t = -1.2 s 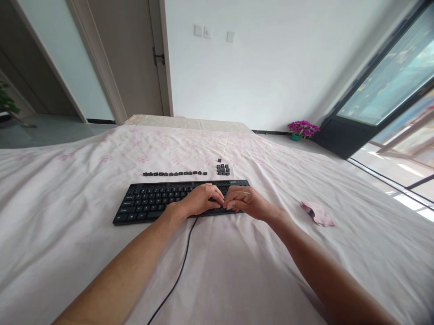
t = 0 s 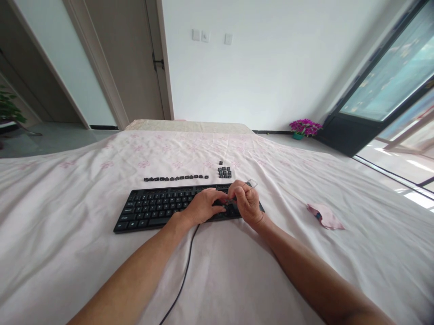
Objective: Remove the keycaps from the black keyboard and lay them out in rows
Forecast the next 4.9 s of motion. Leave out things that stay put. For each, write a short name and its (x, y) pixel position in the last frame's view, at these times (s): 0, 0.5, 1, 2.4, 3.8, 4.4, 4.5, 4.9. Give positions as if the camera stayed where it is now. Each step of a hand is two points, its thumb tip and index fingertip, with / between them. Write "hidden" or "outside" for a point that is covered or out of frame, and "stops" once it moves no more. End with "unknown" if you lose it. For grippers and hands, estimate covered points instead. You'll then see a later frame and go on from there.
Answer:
wire keycap puller: (251, 186) (230, 183) (229, 181) (229, 153) hidden hidden hidden hidden
black keycap: hidden (224, 189) (221, 187) (218, 164) stops
left hand: (225, 210)/(229, 201) (219, 199)/(220, 178) (220, 197)/(220, 175) (220, 200)/(226, 195) (220, 201)/(227, 198) (221, 202)/(227, 199) stops
right hand: (237, 185)/(232, 199) (228, 183)/(228, 192) (226, 186)/(226, 188) (226, 149)/(225, 158) (233, 200)/(237, 209) (233, 201)/(233, 210) stops

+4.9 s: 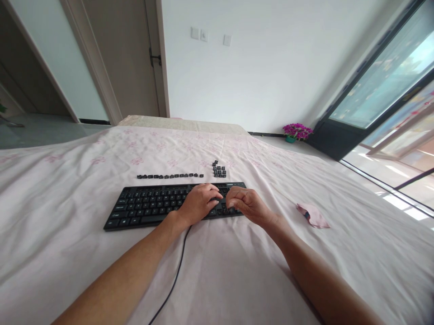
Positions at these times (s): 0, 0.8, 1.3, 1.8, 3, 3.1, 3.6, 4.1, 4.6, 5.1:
wire keycap puller: hidden hidden hidden (236, 177) hidden hidden hidden (237, 157) (256, 183) hidden
black keycap: hidden hidden (227, 196) (224, 187) (221, 162) (220, 162) stops
left hand: (217, 202)/(223, 199) (233, 210)/(232, 211) (224, 205)/(229, 200) (221, 198)/(221, 180) (216, 196)/(223, 187) (216, 196)/(224, 188) (218, 196)/(224, 192) (217, 197)/(225, 194) (219, 200)/(226, 198) (220, 200)/(226, 199)
right hand: (229, 200)/(228, 209) (232, 196)/(230, 208) (231, 195)/(228, 201) (231, 182)/(227, 190) (225, 161)/(223, 161) (223, 162)/(222, 161) (222, 163)/(220, 163) (231, 151)/(228, 163) (241, 188)/(238, 200) (232, 197)/(233, 208)

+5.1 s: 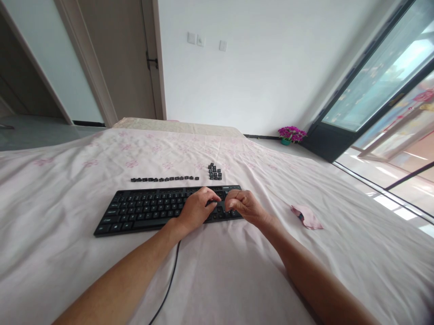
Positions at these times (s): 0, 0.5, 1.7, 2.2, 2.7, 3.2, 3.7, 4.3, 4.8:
left hand: (215, 203)/(221, 202) (215, 203)/(221, 202) (231, 213)/(227, 212) (232, 210)/(230, 212) (227, 220)/(229, 216) (220, 190)/(225, 191) (221, 189)/(224, 195) (220, 189)/(216, 190) (222, 191)/(220, 193)
right hand: (226, 200)/(228, 211) (227, 204)/(228, 215) (225, 200)/(229, 214) (231, 194)/(231, 212) (236, 186)/(227, 187) (225, 194)/(219, 191) (224, 193)/(224, 195) (223, 190)/(220, 190) (225, 191)/(222, 190)

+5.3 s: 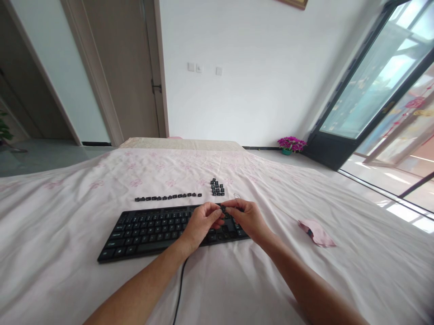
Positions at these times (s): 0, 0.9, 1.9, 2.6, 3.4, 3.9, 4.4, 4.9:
black keycap: (223, 209) (223, 180) (221, 181) stops
left hand: (224, 209)/(222, 212) (214, 214)/(219, 215) (214, 216)/(219, 216) (210, 204)/(215, 204) (124, 207)/(131, 201) (132, 213)/(139, 207) stops
right hand: (227, 208)/(221, 205) (226, 179)/(224, 179) (224, 181)/(221, 179) (240, 186)/(239, 188) (248, 205)/(250, 215) (250, 207)/(250, 209) stops

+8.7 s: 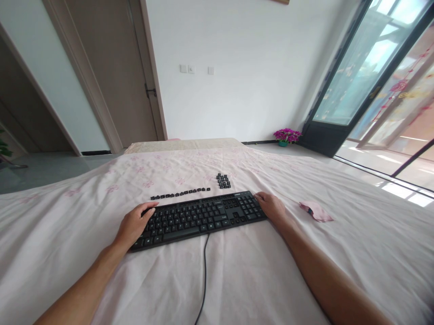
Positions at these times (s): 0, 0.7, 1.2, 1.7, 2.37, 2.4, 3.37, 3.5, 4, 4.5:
left hand: (153, 209)/(157, 204) (147, 209)/(155, 203) (154, 208)/(157, 203) (151, 208)/(156, 203) (150, 207)/(155, 203) (150, 207)/(155, 203) (154, 208)/(156, 204) (154, 208)/(156, 204) (147, 203)/(153, 199) (135, 201)/(145, 194)

